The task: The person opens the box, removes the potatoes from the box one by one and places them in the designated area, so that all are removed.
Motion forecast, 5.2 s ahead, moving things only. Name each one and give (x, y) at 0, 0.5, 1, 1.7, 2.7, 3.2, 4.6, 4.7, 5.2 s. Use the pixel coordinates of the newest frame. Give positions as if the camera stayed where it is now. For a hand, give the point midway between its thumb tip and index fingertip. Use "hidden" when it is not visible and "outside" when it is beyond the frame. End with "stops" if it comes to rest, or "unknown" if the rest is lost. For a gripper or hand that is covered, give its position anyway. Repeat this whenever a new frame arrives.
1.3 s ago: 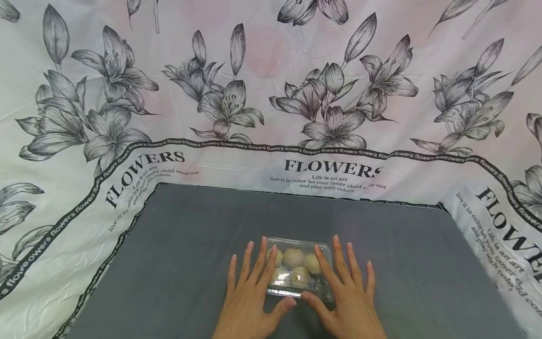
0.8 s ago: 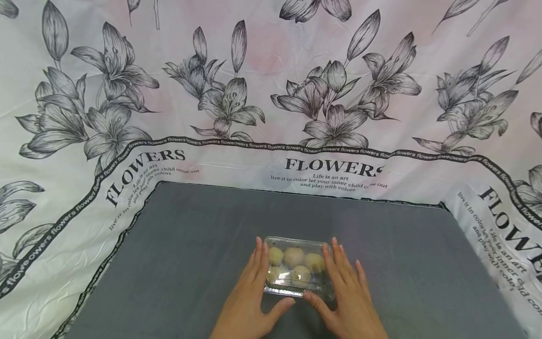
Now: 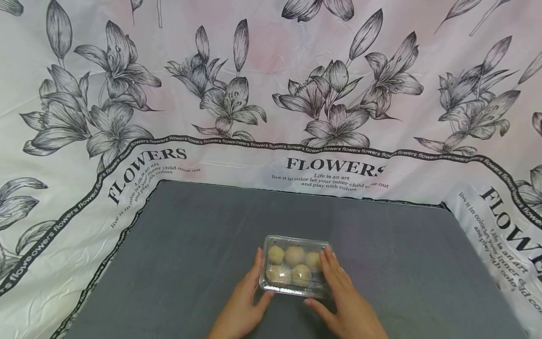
clear plastic clamshell box: (296, 266) (297, 266) (297, 266) (297, 265) (297, 264) (297, 264) (301, 258) (300, 258) (301, 254)
right hand: (316, 274) (317, 275) (317, 275) (318, 275) (318, 273) (321, 263) (334, 226) (335, 224) (336, 218)

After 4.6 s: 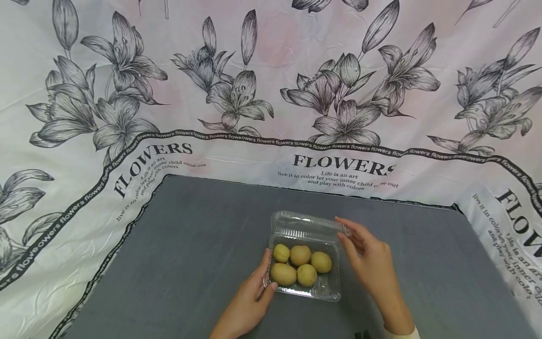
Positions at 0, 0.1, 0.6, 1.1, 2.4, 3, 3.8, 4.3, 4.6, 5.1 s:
right hand: (341, 226) (342, 224) (343, 218) (341, 215) (337, 223) (337, 224) (336, 225) (311, 260) (307, 273) (307, 274)

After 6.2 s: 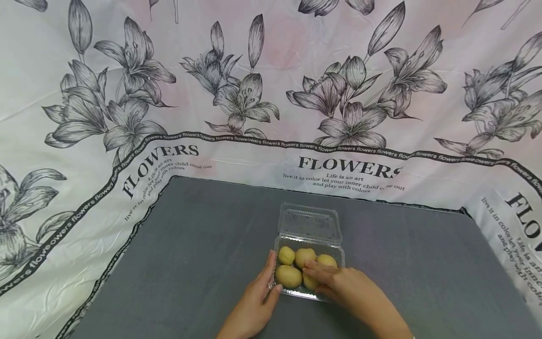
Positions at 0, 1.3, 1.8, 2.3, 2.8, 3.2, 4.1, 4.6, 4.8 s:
round yellow potato: (312, 278) (338, 251) (351, 245) (356, 247) (356, 249) stops
right hand: (314, 279) (343, 253) (355, 247) (358, 247) (358, 248) (358, 249) (358, 250) (344, 244) (330, 246)

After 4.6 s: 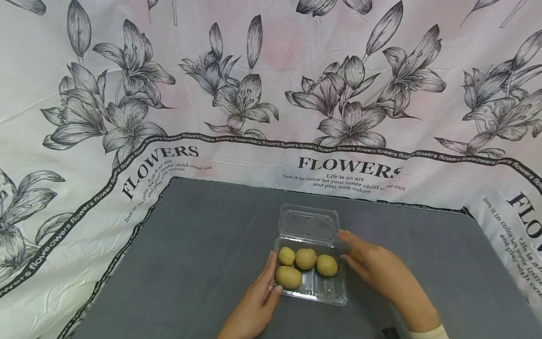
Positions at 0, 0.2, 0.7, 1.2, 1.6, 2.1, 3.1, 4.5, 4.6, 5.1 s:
right hand: (344, 245) (330, 246) (299, 259) (290, 257) (291, 256) (292, 257) (293, 257) (292, 259) (293, 259) (296, 254)

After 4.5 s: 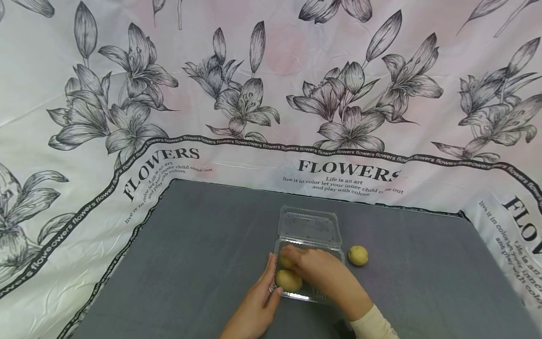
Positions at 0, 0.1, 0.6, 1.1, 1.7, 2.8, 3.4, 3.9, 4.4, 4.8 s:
small yellow potato: (287, 260) (287, 260) (292, 255) (296, 249) (308, 240) (334, 240) (349, 240) (363, 242) (372, 244) (377, 248)
right hand: (293, 260) (293, 260) (297, 256) (302, 251) (314, 244) (340, 243) (353, 243) (368, 245) (378, 247) (380, 249)

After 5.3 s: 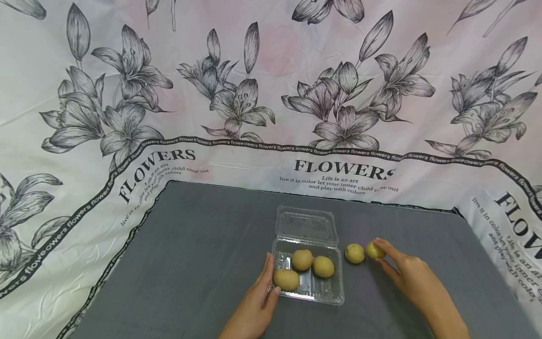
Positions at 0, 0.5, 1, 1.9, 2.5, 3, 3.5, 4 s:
right hand: (379, 252) (381, 255) (380, 256) (381, 258) (382, 257) (372, 257) (360, 259) (342, 261)

